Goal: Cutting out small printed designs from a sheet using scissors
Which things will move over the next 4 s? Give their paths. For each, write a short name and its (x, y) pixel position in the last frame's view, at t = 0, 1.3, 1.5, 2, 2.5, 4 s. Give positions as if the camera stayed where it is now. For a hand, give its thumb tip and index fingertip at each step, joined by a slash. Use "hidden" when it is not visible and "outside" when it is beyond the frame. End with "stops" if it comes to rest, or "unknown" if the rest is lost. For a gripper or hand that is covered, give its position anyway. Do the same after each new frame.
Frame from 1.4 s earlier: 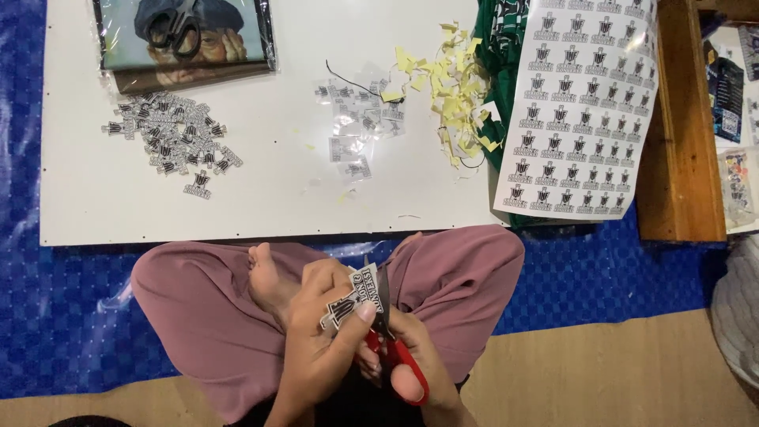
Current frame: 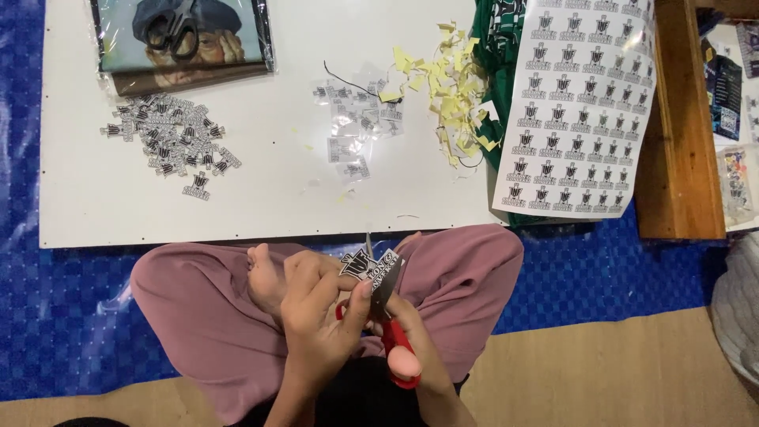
red-handled scissors: (384, 318) (387, 324) (388, 326) (390, 328) (390, 328) (392, 333)
small black-and-white logo sticker: (370, 270) (372, 275) (374, 277) (372, 278) (371, 280) (367, 303)
left hand: (370, 284)/(361, 289) (374, 294)/(364, 296) (373, 297)/(362, 298) (368, 300)/(357, 301) (364, 300)/(356, 305) (369, 317)/(361, 319)
right hand: (380, 341)/(353, 296) (402, 362)/(363, 300) (396, 354)/(349, 302) (379, 340)/(349, 318) (380, 329)/(352, 315) (431, 383)/(353, 333)

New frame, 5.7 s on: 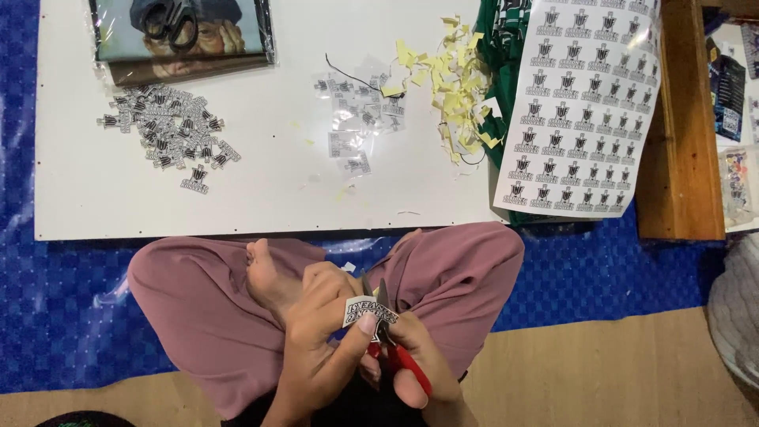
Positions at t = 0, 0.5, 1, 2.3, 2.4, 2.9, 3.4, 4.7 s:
red-handled scissors: (388, 343) (388, 346) (384, 343) (420, 260) (423, 261) (380, 305) (386, 314) (392, 328)
small black-and-white logo sticker: (368, 316) (364, 317) (365, 316) (365, 260) (365, 255) (346, 276) (361, 287) (368, 299)
left hand: (374, 322)/(377, 328) (369, 322)/(375, 331) (371, 320)/(372, 335) (357, 265)/(359, 274) (366, 269)/(365, 253) (357, 275)/(352, 284) (372, 287)/(371, 290) (381, 302)/(374, 310)
right hand: (423, 391)/(359, 352) (426, 394)/(358, 359) (415, 389)/(366, 358) (385, 278)/(399, 247) (383, 273)/(401, 245) (385, 352)/(348, 283) (396, 359)/(356, 297) (399, 374)/(370, 321)

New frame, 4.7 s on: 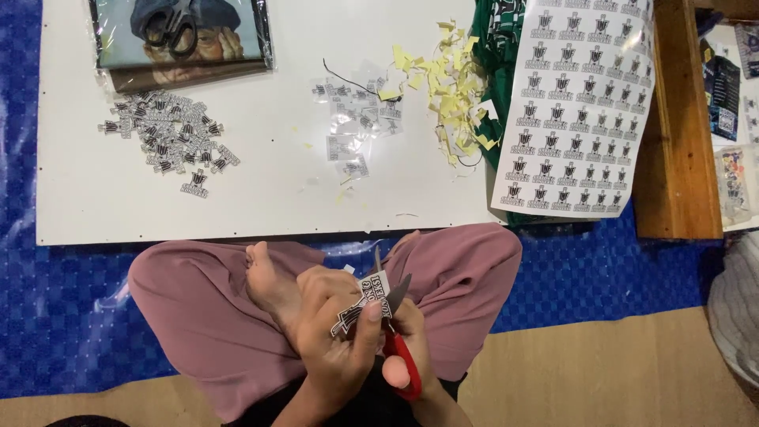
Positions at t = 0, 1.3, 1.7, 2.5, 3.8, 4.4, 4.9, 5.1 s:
red-handled scissors: (390, 330) (397, 336) (398, 339) (389, 342) (392, 342) (393, 345) stops
small black-and-white logo sticker: (365, 301) (367, 305) (367, 312) (357, 317) (361, 321) (370, 323) (362, 324) (359, 324)
left hand: (378, 304)/(371, 312) (380, 310)/(371, 310) (380, 317)/(371, 321) (368, 321)/(359, 319) (373, 325)/(373, 342) (379, 327)/(379, 351) (372, 329)/(376, 350) (371, 327)/(363, 343)
right hand: (397, 376)/(369, 323) (389, 347)/(371, 323) (423, 388)/(363, 336) (417, 388)/(369, 354) (412, 383)/(366, 350) (412, 392)/(376, 354) (410, 394)/(371, 359) (408, 394)/(370, 361)

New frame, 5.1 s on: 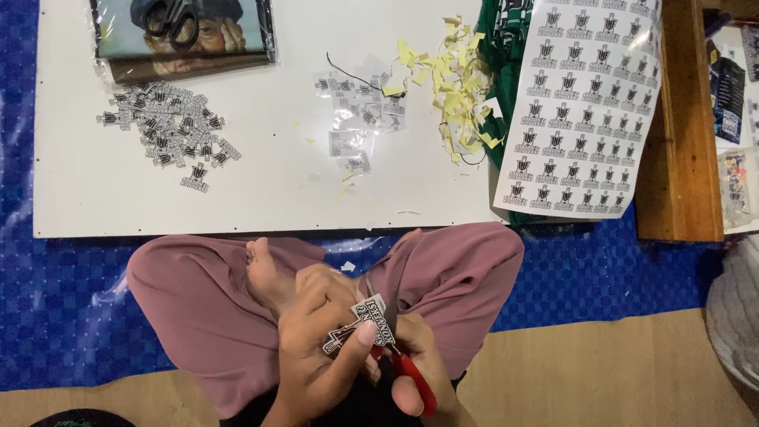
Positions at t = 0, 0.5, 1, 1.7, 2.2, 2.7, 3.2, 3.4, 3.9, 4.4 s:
left hand: (375, 328)/(366, 343) (371, 330)/(357, 335) (368, 332)/(355, 338) (370, 330)/(359, 337) (371, 331)/(357, 341) (373, 333)/(357, 342) (380, 335)/(368, 342) (379, 337)/(372, 348) (372, 337)/(358, 350) (368, 339)/(355, 354)
right hand: (412, 398)/(372, 361) (408, 391)/(368, 358) (406, 391)/(365, 358) (425, 402)/(355, 356) (425, 401)/(361, 365) (414, 392)/(360, 359) (428, 407)/(362, 354) (427, 406)/(370, 359) (427, 407)/(361, 367) (428, 410)/(372, 375)

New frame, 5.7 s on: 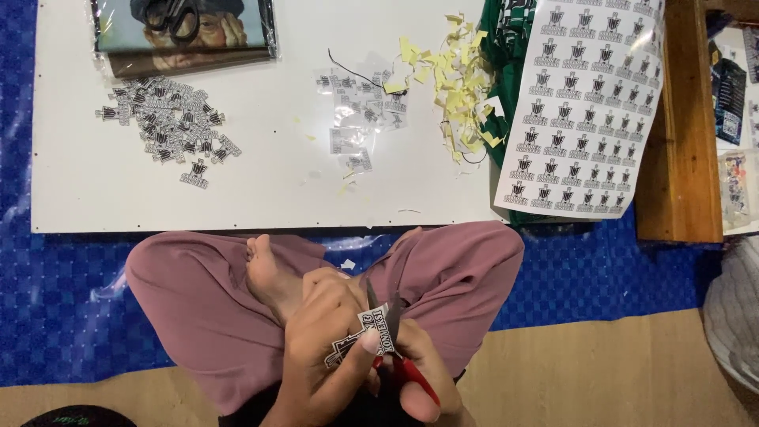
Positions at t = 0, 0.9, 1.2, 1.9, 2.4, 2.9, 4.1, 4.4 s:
red-handled scissors: (395, 356) (384, 338) (373, 293) (368, 273) (371, 276) (372, 282) (382, 295) (381, 298)
small black-and-white logo sticker: (364, 334) (349, 315) (341, 265) (339, 249) (340, 253) (339, 262) (360, 279) (355, 284)
left hand: (378, 340)/(369, 357) (361, 318)/(346, 330) (354, 265)/(352, 273) (352, 247)/(349, 259) (353, 253)/(349, 262) (352, 261)/(351, 272) (364, 281)/(374, 287) (359, 287)/(369, 294)
right hand: (437, 405)/(357, 352) (376, 343)/(352, 339) (359, 303)/(338, 277) (367, 301)/(333, 253) (380, 309)/(336, 263) (370, 308)/(334, 266) (383, 322)/(349, 285) (363, 304)/(347, 283)

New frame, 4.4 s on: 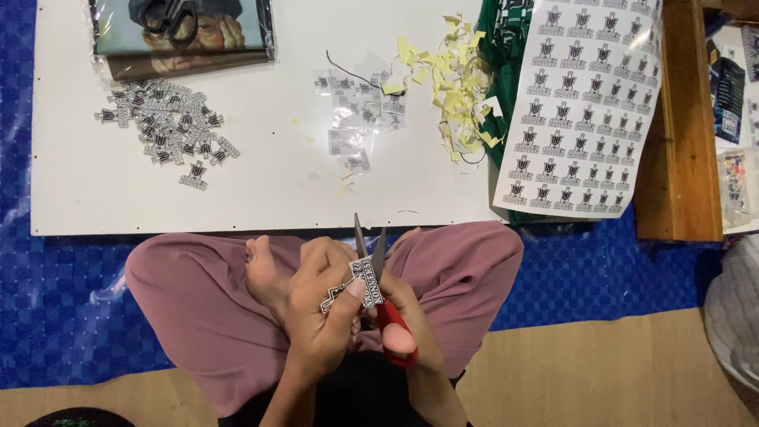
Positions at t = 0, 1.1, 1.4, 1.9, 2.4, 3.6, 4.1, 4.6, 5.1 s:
red-handled scissors: (381, 300) (379, 306) (379, 308) (373, 295) (413, 240) (425, 256) (374, 299) (375, 295) (380, 295)
small black-and-white logo sticker: (355, 286) (352, 292) (351, 295) (335, 269) (350, 250) (356, 255) (326, 265) (333, 270) (340, 274)
left hand: (359, 289)/(369, 295) (359, 295)/(365, 307) (358, 299)/(367, 309) (342, 267)/(337, 269) (358, 264)/(345, 271) (370, 261)/(374, 259) (342, 262)/(344, 270) (350, 266)/(350, 266) (358, 267)/(358, 269)
right hand: (363, 306)/(347, 285) (366, 319)/(345, 289) (362, 320)/(342, 295) (365, 317)/(350, 293) (377, 247)/(392, 224) (386, 272)/(405, 239) (369, 351)/(340, 281) (385, 354)/(341, 277) (389, 351)/(344, 275)

